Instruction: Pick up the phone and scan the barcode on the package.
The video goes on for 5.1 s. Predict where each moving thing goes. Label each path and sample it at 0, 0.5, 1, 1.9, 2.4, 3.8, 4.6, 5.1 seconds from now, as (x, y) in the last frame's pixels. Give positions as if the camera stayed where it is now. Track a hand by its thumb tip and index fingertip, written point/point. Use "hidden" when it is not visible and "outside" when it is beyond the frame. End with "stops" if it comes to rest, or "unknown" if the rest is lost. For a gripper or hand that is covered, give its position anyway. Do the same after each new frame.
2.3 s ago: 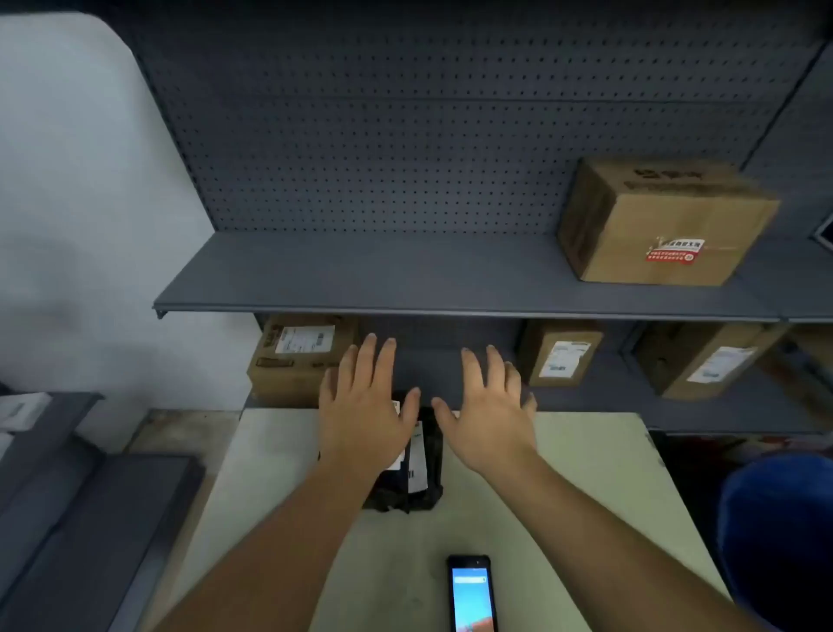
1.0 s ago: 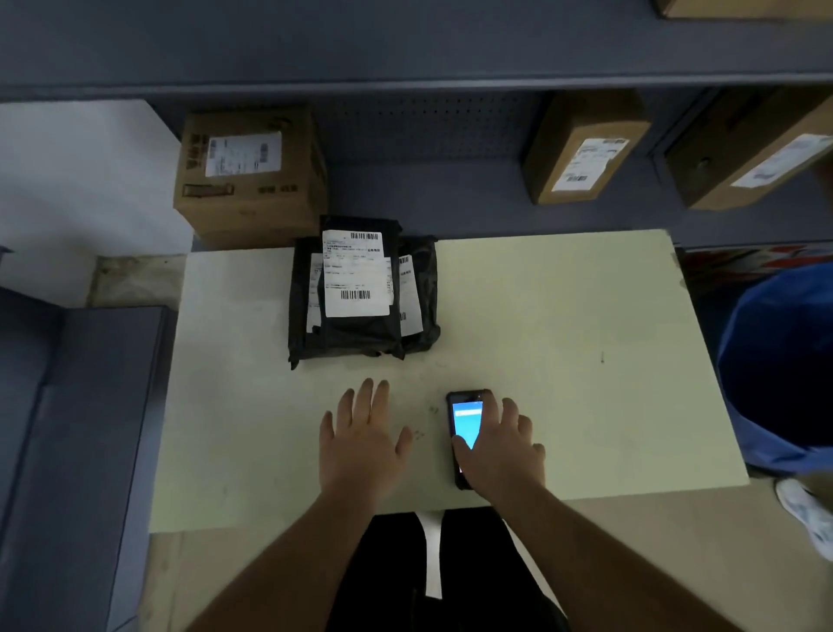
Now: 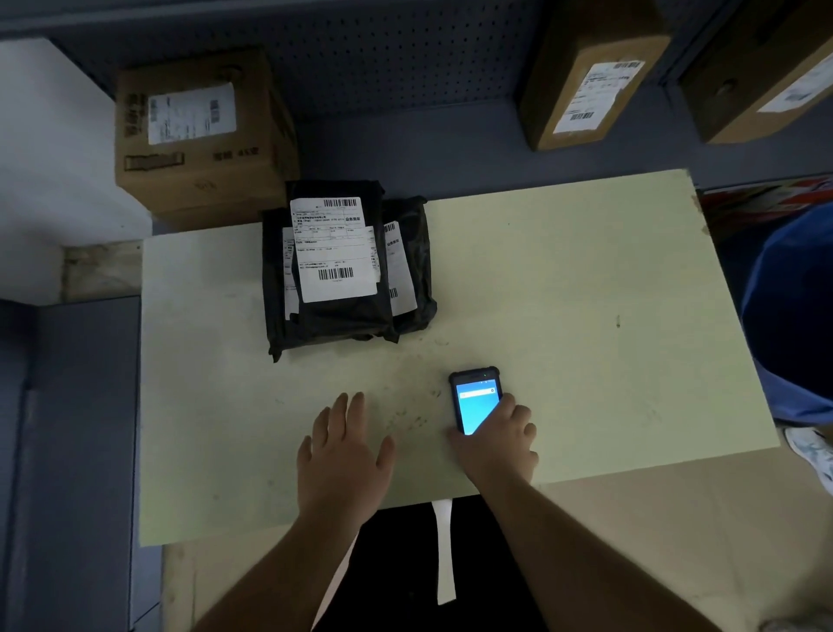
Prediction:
black handheld scanner phone: (480, 410) (478, 409) (488, 418) (456, 395) (476, 391) (467, 398) (484, 388) (583, 342)
black mailer with overhanging white label: (338, 255) (338, 255) (338, 255) (338, 255) (335, 253) (379, 269) (395, 270) (465, 262)
left hand: (388, 430)/(357, 387) (374, 437)/(347, 397) (355, 403)/(319, 372) (338, 294)/(287, 289) (358, 295)/(319, 295) (391, 345)/(362, 313) (408, 343)/(386, 317) (473, 322)/(465, 314)
right hand: (450, 429)/(502, 399) (456, 430)/(504, 398) (463, 435)/(510, 403) (441, 419)/(483, 375) (454, 423)/(500, 376) (442, 413)/(476, 387) (453, 404)/(484, 377) (532, 368)/(555, 347)

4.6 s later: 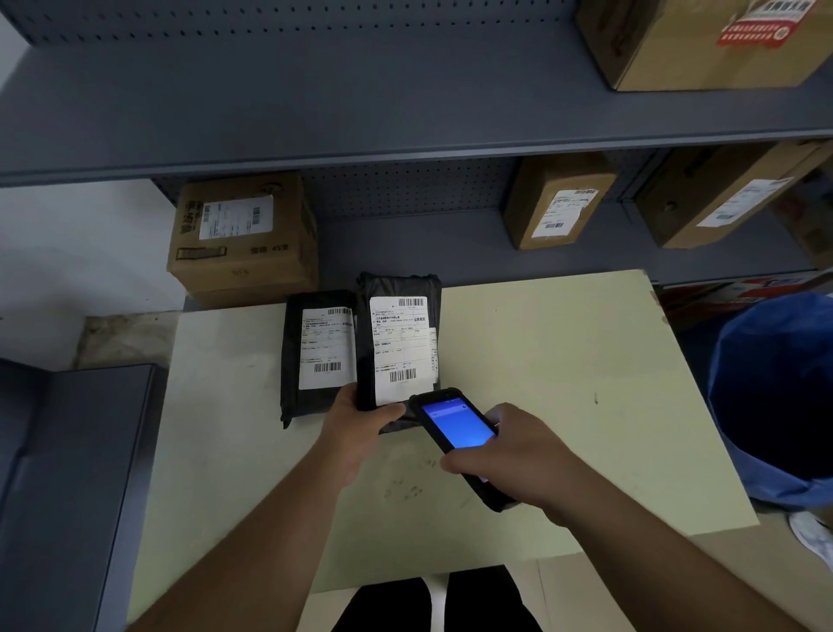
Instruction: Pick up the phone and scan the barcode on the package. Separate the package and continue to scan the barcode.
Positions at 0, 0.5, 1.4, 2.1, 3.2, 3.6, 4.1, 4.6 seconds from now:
black handheld scanner phone: (469, 440) (528, 416) (622, 404) (666, 410) (520, 415) (443, 417) (403, 416) (419, 412)
black mailer with overhanging white label: (400, 348) (454, 344) (535, 331) (582, 323) stops
left hand: (408, 411)/(389, 388) (465, 394)/(458, 387) (545, 371)/(530, 372) (597, 356)/(565, 351) (435, 377)/(417, 362) (349, 378)/(337, 366) (293, 369)/(270, 371) (344, 380)/(302, 378)
right hand: (446, 462)/(473, 441) (512, 432)/(532, 416) (608, 413)/(621, 403) (650, 414)/(664, 409) (502, 434)/(521, 412) (424, 437)/(448, 415) (384, 436)/(407, 414) (400, 428)/(422, 406)

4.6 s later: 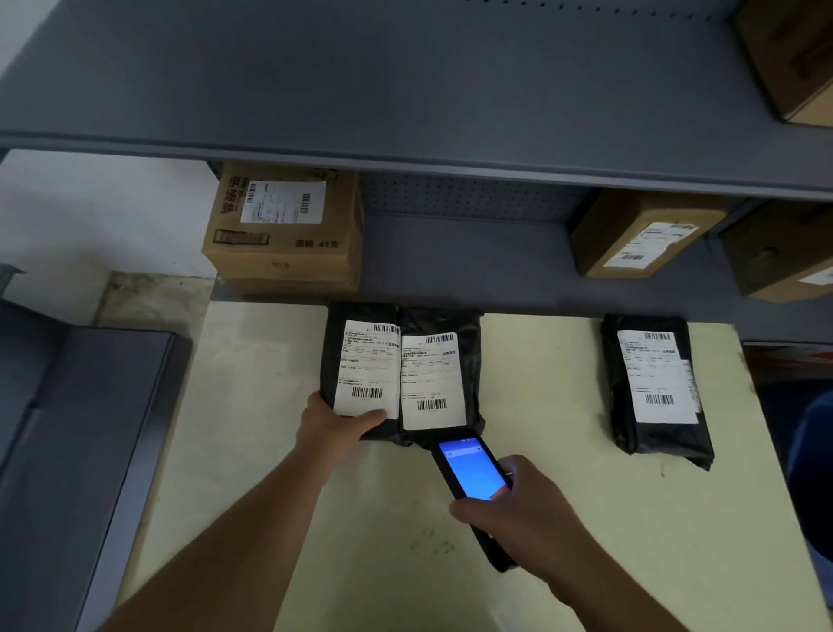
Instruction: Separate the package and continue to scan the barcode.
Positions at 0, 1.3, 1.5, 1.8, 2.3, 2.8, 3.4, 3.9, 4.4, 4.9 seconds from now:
black handheld scanner phone: (480, 486) (511, 507) (508, 506) (504, 508) (486, 516) (485, 519) (481, 526) (488, 535) (499, 522) (574, 509)
flat black mailer with white label: (363, 371) (359, 390) (350, 395) (346, 380) (383, 363) (392, 359) (391, 365) (384, 363) (393, 358) (459, 363)
left hand: (386, 415)/(336, 399) (365, 439)/(344, 436) (351, 444)/(338, 442) (350, 433)/(320, 418) (381, 440)/(350, 401) (392, 439)/(362, 401) (392, 441)/(360, 403) (386, 438)/(352, 400) (397, 429)/(364, 396) (464, 430)/(431, 402)
right hand: (458, 506)/(483, 476) (489, 534)/(516, 502) (486, 537)/(515, 505) (482, 537)/(513, 502) (462, 543)/(498, 513) (457, 546)/(495, 514) (449, 554)/(490, 523) (457, 564)/(495, 528) (473, 544)/(510, 515) (550, 528)/(582, 506)

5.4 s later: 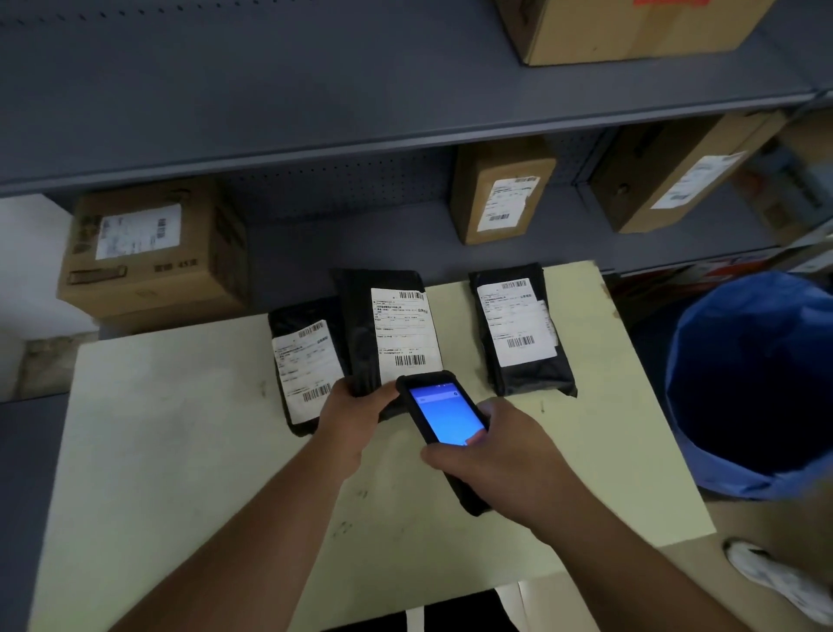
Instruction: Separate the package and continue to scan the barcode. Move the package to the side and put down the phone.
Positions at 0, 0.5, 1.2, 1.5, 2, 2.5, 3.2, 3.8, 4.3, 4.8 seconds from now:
black handheld scanner phone: (453, 433) (523, 421) (552, 432) (533, 435) (455, 444) (377, 449) (391, 446) (407, 450) (409, 459) (397, 469)
flat black mailer with white label: (392, 337) (442, 336) (467, 334) (458, 339) stops
crinkled black mailer with white label: (310, 366) (310, 366) (310, 366) (310, 366) (310, 366) (310, 366) (310, 366) (322, 357) (327, 362) (319, 368)
left hand: (406, 381)/(388, 379) (456, 373)/(423, 376) (462, 374)/(448, 368) (452, 375)/(419, 355) (383, 378)/(357, 353) (304, 395)/(261, 384) (347, 398)/(292, 405) (353, 397)/(302, 400) (340, 404)/(326, 400) (334, 413)/(311, 402)
right hand: (430, 452)/(467, 436) (503, 433)/(533, 421) (533, 442)/(563, 436) (512, 446)/(548, 435) (433, 459)/(464, 446) (348, 469)/(385, 447) (368, 465)/(400, 450) (387, 466)/(418, 451) (387, 477)/(417, 459) (372, 490)/(408, 468)

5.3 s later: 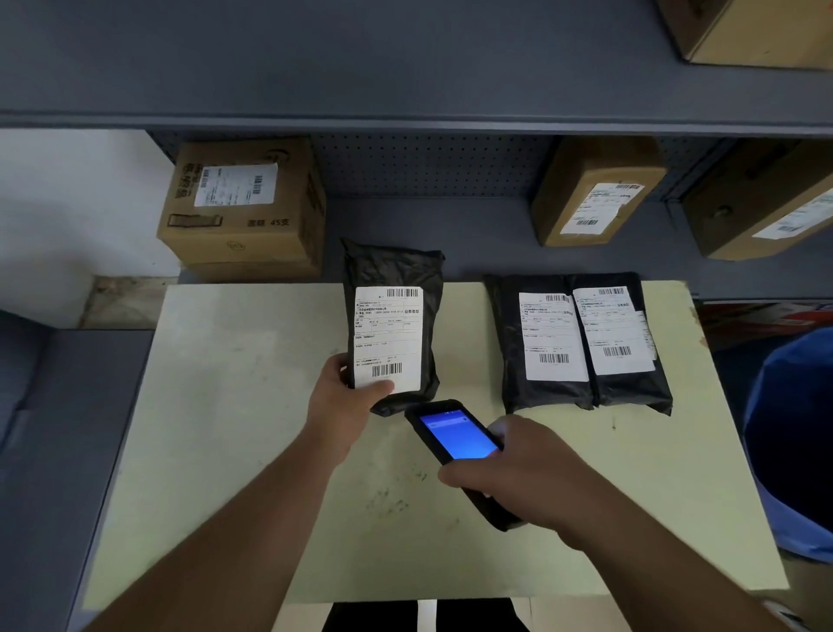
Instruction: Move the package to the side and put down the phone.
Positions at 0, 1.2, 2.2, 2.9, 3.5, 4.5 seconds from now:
black handheld scanner phone: (469, 455) (445, 456) (612, 450) (719, 460) (744, 471) (554, 441)
crinkled black mailer with white label: (392, 328) (382, 333) (502, 323) (589, 330) (592, 331) (598, 335)
left hand: (387, 387)/(361, 359) (373, 392)/(349, 363) (516, 381)/(487, 361) (604, 380)/(574, 364) (600, 371)/(568, 366) (448, 364)/(423, 361)
right hand: (442, 474)/(475, 458) (420, 473)/(455, 463) (581, 462)/(602, 456) (679, 466)/(696, 466) (702, 476)/(718, 475) (523, 456)/(555, 445)

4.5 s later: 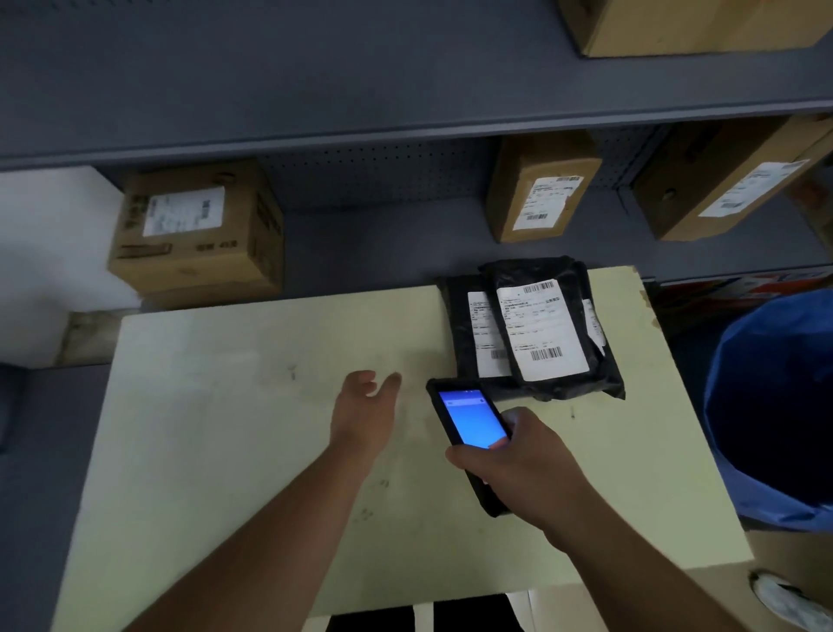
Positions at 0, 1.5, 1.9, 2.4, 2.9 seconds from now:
black handheld scanner phone: (478, 437) (410, 514) (407, 513) (402, 514) (386, 534)
left hand: (392, 370)/(373, 369) (324, 477)/(329, 472) (320, 495)/(322, 483) (326, 494)/(330, 479) (333, 463)/(335, 452)
right hand: (454, 454)/(489, 440) (386, 532)/(435, 508) (380, 527)/(434, 498) (380, 515)/(437, 480) (371, 461)/(400, 425)

